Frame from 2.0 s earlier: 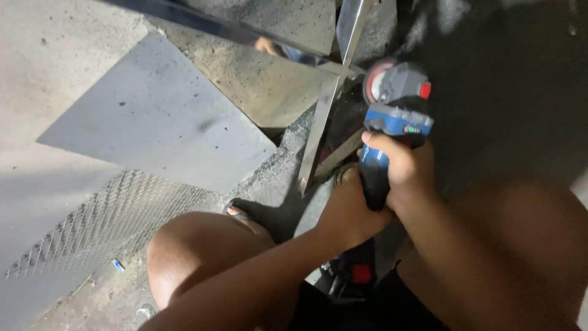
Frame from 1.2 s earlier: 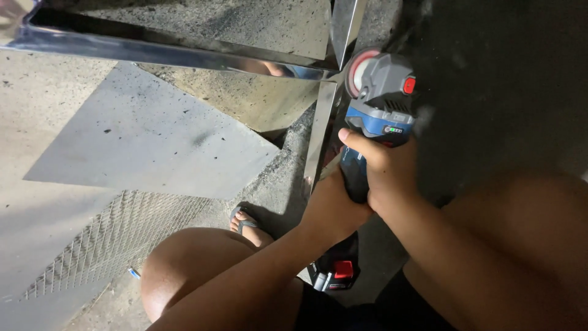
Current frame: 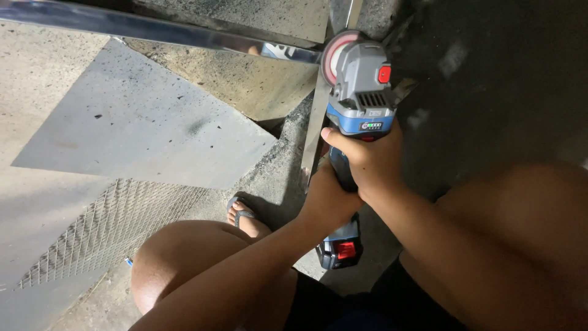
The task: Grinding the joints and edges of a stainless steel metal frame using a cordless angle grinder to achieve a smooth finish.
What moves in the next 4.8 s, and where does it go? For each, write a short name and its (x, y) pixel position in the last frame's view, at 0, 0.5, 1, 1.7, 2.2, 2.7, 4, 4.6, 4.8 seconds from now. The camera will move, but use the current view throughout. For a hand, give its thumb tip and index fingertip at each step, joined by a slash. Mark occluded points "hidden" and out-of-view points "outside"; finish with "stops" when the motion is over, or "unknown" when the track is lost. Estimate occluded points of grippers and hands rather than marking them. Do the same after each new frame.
left hand: (371, 190)/(349, 176) (369, 190)/(346, 170) (370, 190)/(346, 171) (368, 189)/(342, 171) (369, 190)/(344, 171) (365, 190)/(342, 174) (366, 185)/(340, 164) (366, 185)/(333, 159) (365, 188)/(331, 162)
right hand: (313, 129)/(352, 104) (316, 132)/(351, 110) (313, 136)/(347, 112) (313, 135)/(345, 114) (313, 134)/(347, 115) (311, 137)/(341, 118) (312, 130)/(345, 107) stops

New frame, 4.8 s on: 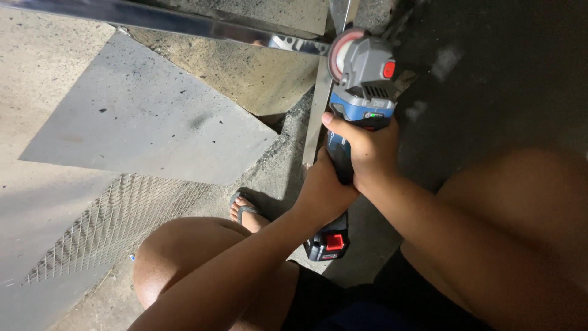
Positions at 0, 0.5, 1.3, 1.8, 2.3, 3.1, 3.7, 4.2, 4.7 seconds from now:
blue and gray cordless angle grinder: (349, 138) (347, 136) (344, 138) (341, 134) (328, 132) (296, 143) (234, 158) (196, 167) (176, 180)
left hand: (364, 178)/(331, 153) (362, 179)/(330, 154) (360, 179)/(329, 153) (360, 174)/(326, 149) (358, 177)/(316, 151) (349, 191)/(302, 156) (295, 211)/(259, 164) (266, 221)/(230, 169) (241, 237)/(215, 187)
right hand: (314, 115)/(344, 102) (312, 111)/(340, 96) (307, 111)/(342, 97) (303, 107)/(331, 98) (296, 121)/(308, 95) (223, 131)/(257, 100) (162, 160)/(168, 114) (121, 181)/(117, 104) (99, 173)/(85, 112)

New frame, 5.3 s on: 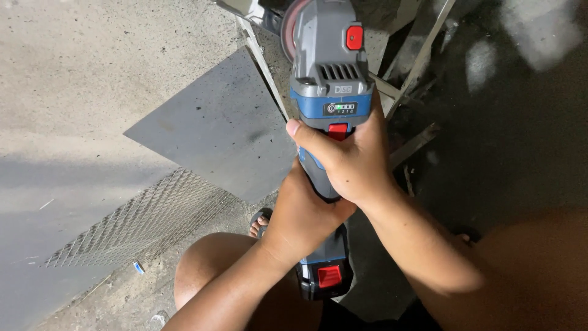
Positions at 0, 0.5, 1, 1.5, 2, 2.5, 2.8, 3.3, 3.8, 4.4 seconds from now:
blue and gray cordless angle grinder: (329, 145) (326, 139) (355, 151) (385, 160) (394, 161) stops
left hand: (352, 203)/(329, 164) (350, 200)/(323, 157) (368, 208)/(346, 168) (408, 206)/(363, 167) (408, 207)/(388, 171) (407, 207)/(372, 177) (402, 209)/(367, 177) (408, 213)/(368, 183) (409, 210)/(368, 179) (406, 212)/(366, 174)
right hand: (300, 129)/(322, 86) (294, 122)/(306, 87) (337, 134)/(348, 102) (368, 129)/(384, 122) (379, 130)/(392, 129) (380, 130)/(391, 132) (377, 130)/(393, 129) (369, 137)/(388, 128) stops

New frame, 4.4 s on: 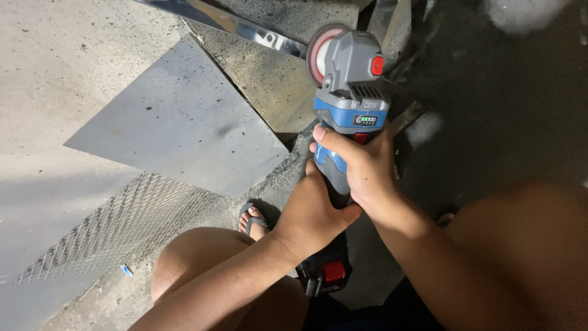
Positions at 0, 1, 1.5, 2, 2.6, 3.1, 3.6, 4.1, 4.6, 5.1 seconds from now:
blue and gray cordless angle grinder: (341, 152) (341, 153) (341, 156) (345, 153) (337, 148) (340, 154) (338, 148) (332, 141) (343, 148) (339, 148)
left hand: (359, 208)/(318, 168) (358, 205)/(323, 171) (359, 207)/(323, 172) (357, 202)/(324, 168) (357, 199)/(315, 161) (351, 206)/(315, 164) (359, 201)/(316, 158) (360, 194)/(315, 152) (362, 202)/(320, 161) (360, 200)/(317, 164)
right hand: (303, 130)/(327, 114) (316, 121)/(332, 116) (322, 123)/(339, 116) (328, 121)/(346, 115) (312, 125)/(333, 109) (324, 119)/(345, 115) (305, 123)/(331, 108) (298, 115)/(325, 98) (319, 113)/(340, 103) (307, 125)/(327, 111)

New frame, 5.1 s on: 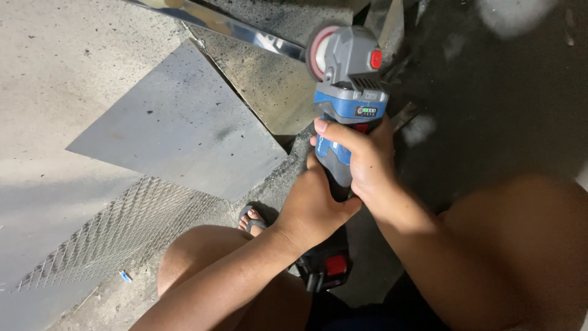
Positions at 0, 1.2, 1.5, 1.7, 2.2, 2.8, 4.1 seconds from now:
blue and gray cordless angle grinder: (341, 147) (333, 148) (327, 144) (329, 147) (309, 133) (317, 150) (284, 155)
left hand: (362, 198)/(319, 164) (357, 194)/(320, 165) (358, 188)/(319, 157) (359, 197)/(316, 163) (344, 188)/(310, 145) (347, 203)/(317, 159) (328, 204)/(295, 169)
right hand: (311, 124)/(330, 112) (302, 128)/(327, 109) (291, 128)/(311, 106) (294, 126)/(319, 103) (274, 120)/(277, 82) (288, 130)/(294, 100) (245, 147)/(242, 103)

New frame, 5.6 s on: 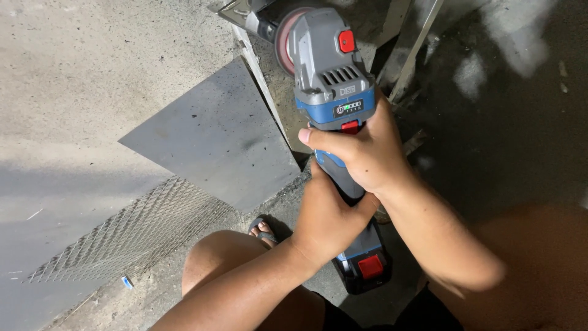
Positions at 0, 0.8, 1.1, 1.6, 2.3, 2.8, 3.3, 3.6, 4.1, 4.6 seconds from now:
blue and gray cordless angle grinder: (341, 147) (339, 144) (345, 149) (335, 141) (337, 144) (342, 149) (333, 142) (349, 152) (386, 163) (389, 162)
left hand: (371, 193)/(343, 165) (374, 190)/(341, 157) (377, 196)/(346, 166) (371, 186)/(341, 149) (375, 190)/(348, 157) (375, 196)/(345, 163) (372, 188)/(342, 153) (381, 200)/(363, 171) (384, 211)/(360, 182) (384, 216)/(369, 179)
right hand: (311, 137)/(316, 97) (307, 134)/(317, 83) (317, 138)/(323, 103) (299, 133)/(309, 86) (304, 134)/(313, 88) (311, 140)/(315, 99) (297, 136)/(304, 94) (322, 141)/(325, 106) (373, 139)/(386, 117) (380, 137)/(397, 109)

